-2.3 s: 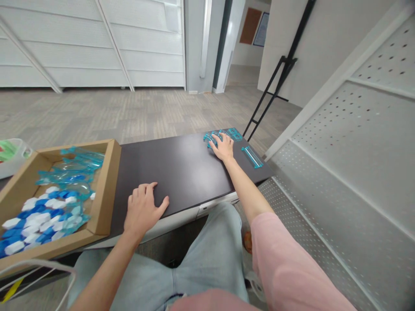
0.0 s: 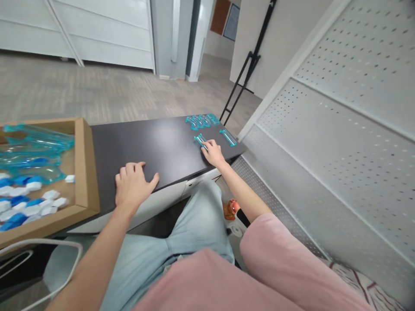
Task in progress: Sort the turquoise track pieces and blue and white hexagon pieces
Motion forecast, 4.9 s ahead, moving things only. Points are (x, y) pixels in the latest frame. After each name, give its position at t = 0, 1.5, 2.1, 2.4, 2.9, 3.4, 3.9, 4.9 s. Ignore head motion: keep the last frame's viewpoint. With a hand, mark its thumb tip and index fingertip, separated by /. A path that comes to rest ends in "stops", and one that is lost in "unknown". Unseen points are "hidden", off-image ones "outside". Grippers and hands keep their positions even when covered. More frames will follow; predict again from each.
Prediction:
straight turquoise track piece: (202, 143) (223, 140) stops
wavy turquoise track piece: hidden hidden hidden hidden outside outside (125, 144) (128, 145)
wavy turquoise track piece: hidden hidden hidden hidden (7, 159) outside (139, 142) (176, 139)
left hand: (154, 174)/(143, 165) (153, 174)/(150, 166) (17, 158)/(11, 147) (11, 159)/(12, 156) outside outside (128, 145)/(126, 150) (142, 156)/(135, 153)
right hand: (201, 149)/(199, 144) (198, 147)/(194, 141) (174, 143)/(173, 142) (174, 144)/(173, 141) (174, 144)/(173, 141) (174, 143)/(173, 141) (167, 144)/(167, 148) (170, 149)/(176, 146)

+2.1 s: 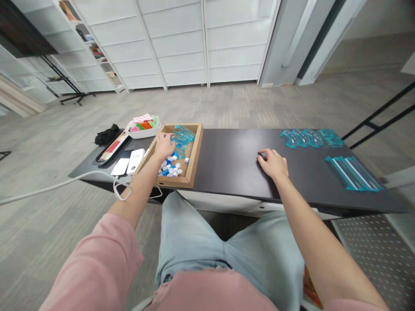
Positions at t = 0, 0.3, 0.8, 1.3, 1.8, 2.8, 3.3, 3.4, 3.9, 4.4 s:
wavy turquoise track piece: hidden hidden (168, 139) (165, 131) (221, 147) (221, 148) (226, 151) (227, 152) (230, 153) (232, 154)
wavy turquoise track piece: hidden hidden (172, 141) (170, 133) (230, 149) (264, 153) (255, 153) (253, 153) (258, 156) (258, 156)
left hand: (175, 142)/(175, 136) (173, 141)/(173, 140) (167, 138)/(168, 139) (164, 132)/(163, 135) (223, 149)/(220, 152) (228, 160)/(224, 155) (236, 165)/(228, 156) (237, 165)/(229, 156) (231, 163)/(231, 161) (235, 167)/(232, 161)
right hand: (260, 156)/(258, 154) (259, 156)/(258, 153) (260, 156)/(258, 153) (260, 156)/(258, 153) (253, 156)/(250, 159) (254, 161)/(261, 160) (246, 164)/(250, 154) (247, 164)/(249, 154) (251, 164)/(258, 162) (251, 163)/(254, 162)

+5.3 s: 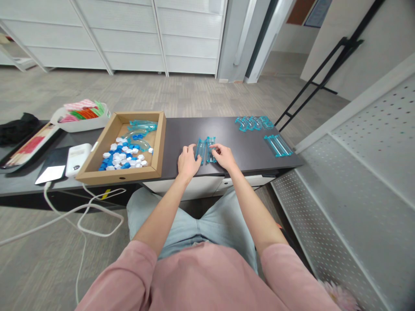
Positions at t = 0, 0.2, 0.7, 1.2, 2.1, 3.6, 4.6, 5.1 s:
wavy turquoise track piece: (201, 151) (203, 151) (200, 151) (201, 150) (209, 127) (233, 152) (229, 151) (229, 151)
wavy turquoise track piece: (211, 149) (211, 150) (209, 151) (208, 148) (215, 126) (241, 151) stops
left hand: (198, 156)/(198, 148) (198, 156)/(199, 147) (196, 155)/(194, 147) (192, 149)/(191, 146) (197, 151)/(195, 149) (201, 156)/(202, 158) (200, 163)/(201, 161) (200, 164)/(201, 163)
right hand: (212, 151)/(208, 149) (212, 152)/(208, 150) (211, 154)/(206, 152) (201, 163)/(200, 157) (211, 138)/(209, 134) (237, 164)/(240, 163) (141, 147)/(141, 141) (138, 140)/(138, 132)

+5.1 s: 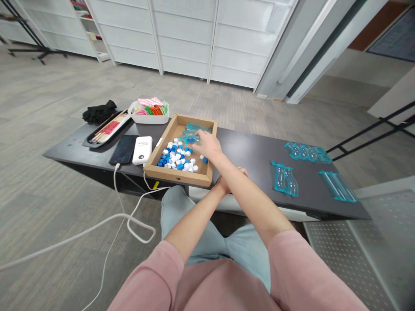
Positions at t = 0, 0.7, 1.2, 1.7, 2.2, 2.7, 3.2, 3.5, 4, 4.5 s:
curved turquoise track piece: (194, 141) (216, 140) (253, 156) (261, 183) (275, 175) (283, 172) (284, 149) (279, 150) (278, 151) (283, 150)
curved turquoise track piece: (189, 139) (208, 135) (242, 151) (248, 173) (246, 165) (246, 168) stops
left hand: (243, 181)/(246, 181) (241, 179)/(241, 181) (245, 171)/(236, 152) (250, 178)/(248, 169) (247, 168)/(241, 170) (249, 169)/(240, 171) stops
right hand: (194, 144)/(195, 136) (217, 139)/(216, 138) (257, 159)/(254, 154) (262, 182)/(258, 176) (277, 181)/(268, 175) (285, 184)/(282, 178) (286, 154)/(284, 151) (279, 151)/(277, 152) (279, 154)/(277, 153) (281, 152)/(281, 152)

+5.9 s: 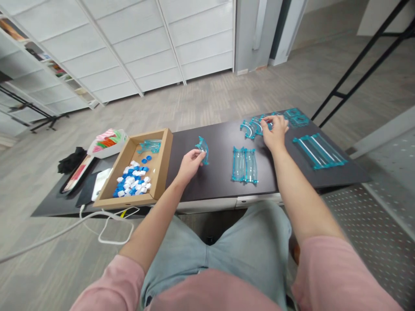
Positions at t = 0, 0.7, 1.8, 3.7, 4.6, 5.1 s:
curved turquoise track piece: (204, 150) (238, 132) stops
straight turquoise track piece: hidden hidden (148, 146) (293, 144) (296, 151) (298, 154)
left hand: (208, 151)/(204, 155) (237, 138)/(233, 134) (204, 169)/(205, 169) stops
right hand: (263, 121)/(263, 122) (261, 121)/(258, 121) (262, 116)/(265, 121) (303, 159)/(297, 156) (294, 163)/(294, 156) (252, 167)/(253, 160)

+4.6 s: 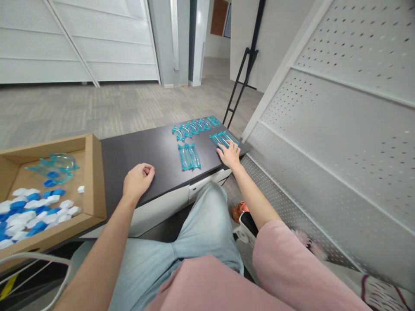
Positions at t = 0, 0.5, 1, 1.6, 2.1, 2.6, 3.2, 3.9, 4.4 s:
wavy turquoise track piece: (185, 157) (185, 157) (185, 157) (185, 157) (185, 157) (185, 157) (185, 157) (188, 155) (195, 150)
wavy turquoise track piece: (194, 156) (194, 156) (194, 156) (194, 156) (194, 156) (194, 156) (194, 156) (196, 151) (202, 146)
straight turquoise track piece: (55, 165) (55, 165) (55, 165) (34, 153) (76, 135) (212, 142) stops
right hand: (218, 150)/(217, 145) (195, 156)/(194, 151) (77, 182)/(76, 178) (52, 157)/(54, 159) (99, 140)/(87, 138) (217, 151)/(216, 144) (212, 153)/(213, 147) (189, 165)/(188, 160) (199, 161)/(199, 158)

